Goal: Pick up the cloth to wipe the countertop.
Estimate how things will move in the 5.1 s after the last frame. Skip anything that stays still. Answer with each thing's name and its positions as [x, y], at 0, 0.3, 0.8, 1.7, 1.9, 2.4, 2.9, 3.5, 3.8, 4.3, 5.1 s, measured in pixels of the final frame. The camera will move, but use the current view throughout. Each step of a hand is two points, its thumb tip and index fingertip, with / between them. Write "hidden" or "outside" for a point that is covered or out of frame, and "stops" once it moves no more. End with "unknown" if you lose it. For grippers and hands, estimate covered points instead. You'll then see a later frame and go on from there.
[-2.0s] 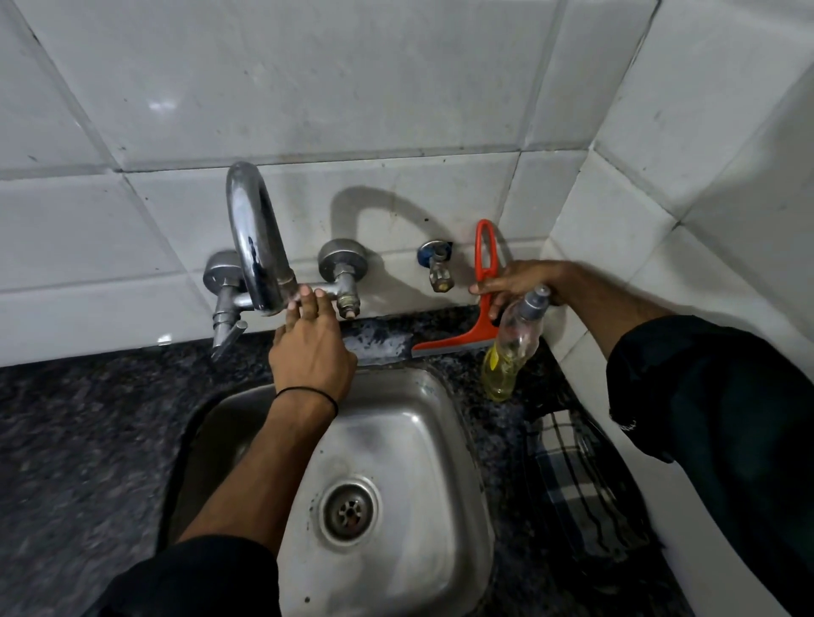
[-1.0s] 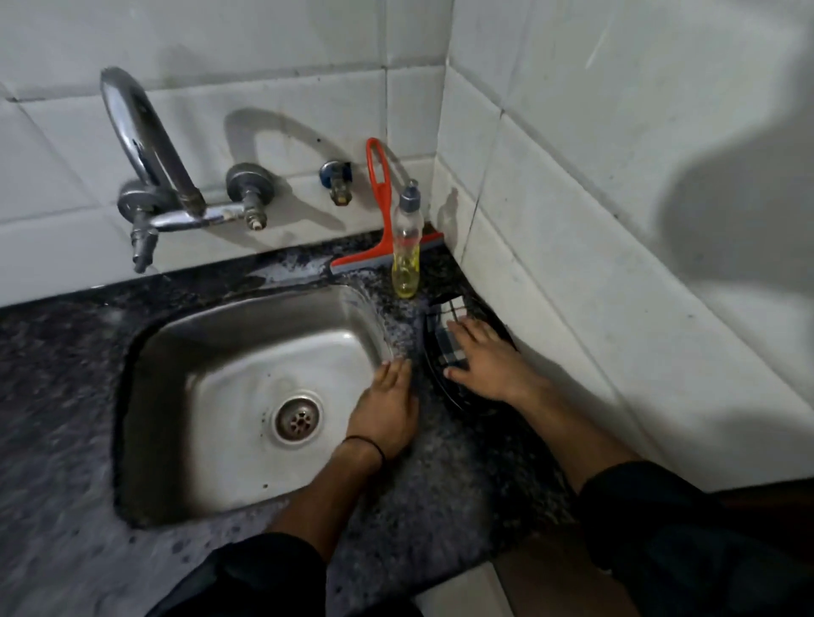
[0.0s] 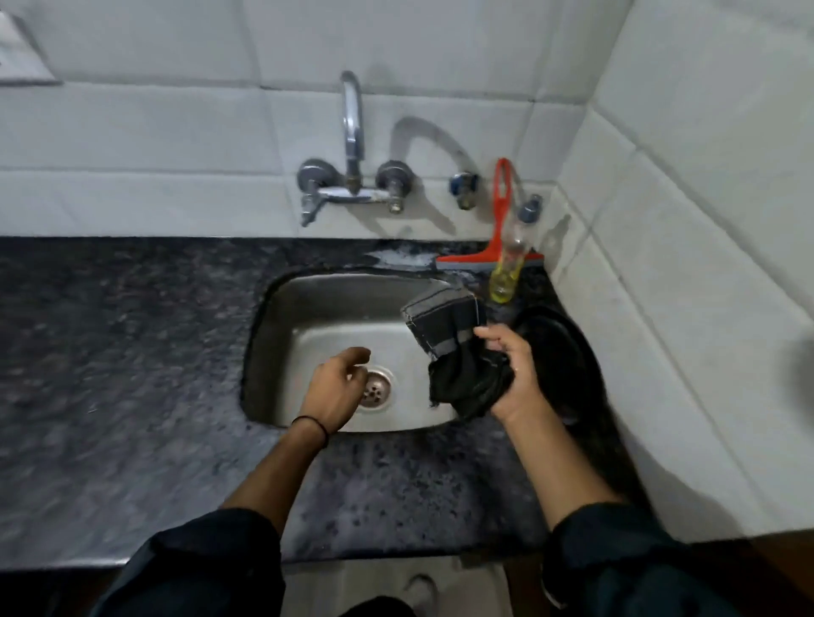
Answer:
dark plaid cloth: [455, 352] [223, 385] [47, 352] outside outside outside outside outside outside outside outside
left hand: [359, 372]/[370, 356] [130, 411]/[152, 392] outside outside outside outside outside outside outside outside outside
right hand: [468, 333]/[457, 326] [235, 387]/[227, 344] [71, 339]/[40, 315] outside outside outside outside outside outside outside outside

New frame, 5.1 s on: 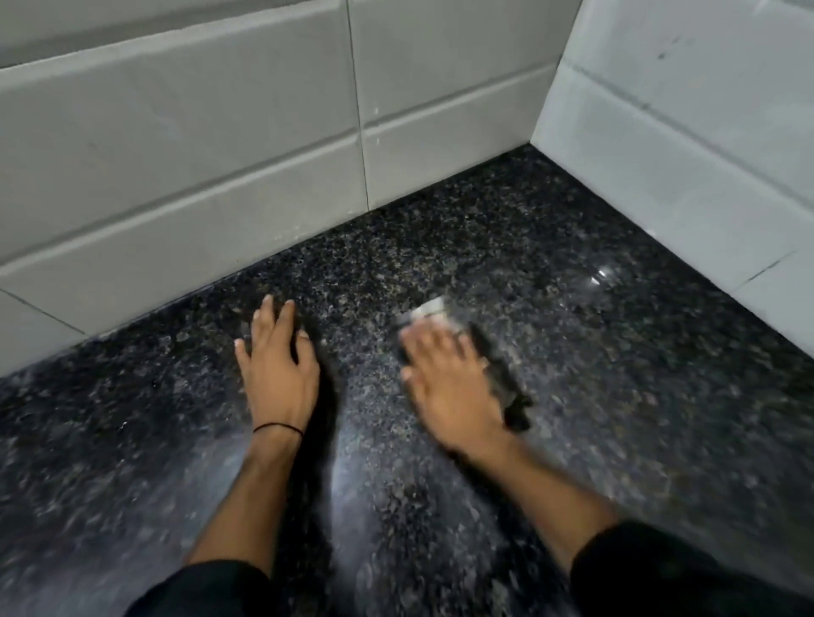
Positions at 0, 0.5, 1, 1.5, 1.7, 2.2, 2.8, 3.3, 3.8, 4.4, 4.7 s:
dark plaid cloth: [458, 359] [657, 321] [700, 392] [625, 508] [783, 445] outside outside outside outside outside outside
left hand: [299, 334]/[288, 302] [387, 449]/[368, 402] [523, 402]/[513, 362] [536, 403]/[531, 361] [537, 403]/[533, 363] [536, 409]/[532, 371] [541, 607]/[541, 532] [539, 608]/[541, 539] [551, 597]/[545, 534] [656, 510]/[648, 451] [650, 506]/[646, 449]
right hand: [410, 366]/[411, 328] [619, 312]/[636, 289] [656, 392]/[657, 355] [572, 545]/[559, 485] [738, 458]/[729, 413] outside/[558, 590] outside/[625, 600] outside outside outside outside

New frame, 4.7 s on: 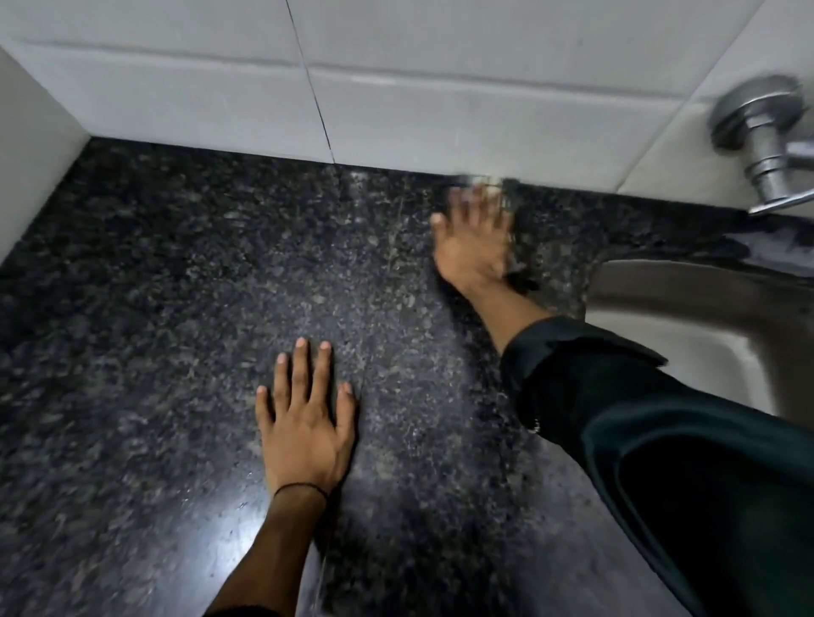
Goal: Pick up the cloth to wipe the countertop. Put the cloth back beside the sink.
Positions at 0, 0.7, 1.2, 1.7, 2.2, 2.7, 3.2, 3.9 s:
dark plaid cloth: [486, 223] [541, 240] [524, 388] [509, 590] outside outside outside outside
left hand: [344, 389]/[320, 348] [338, 386]/[320, 345] [317, 457]/[315, 414] [355, 554]/[334, 501] [353, 565]/[341, 509] outside/[414, 588] outside outside
right hand: [439, 216]/[461, 190] [498, 235]/[515, 206] [483, 415]/[466, 369] outside/[449, 572] outside outside outside outside

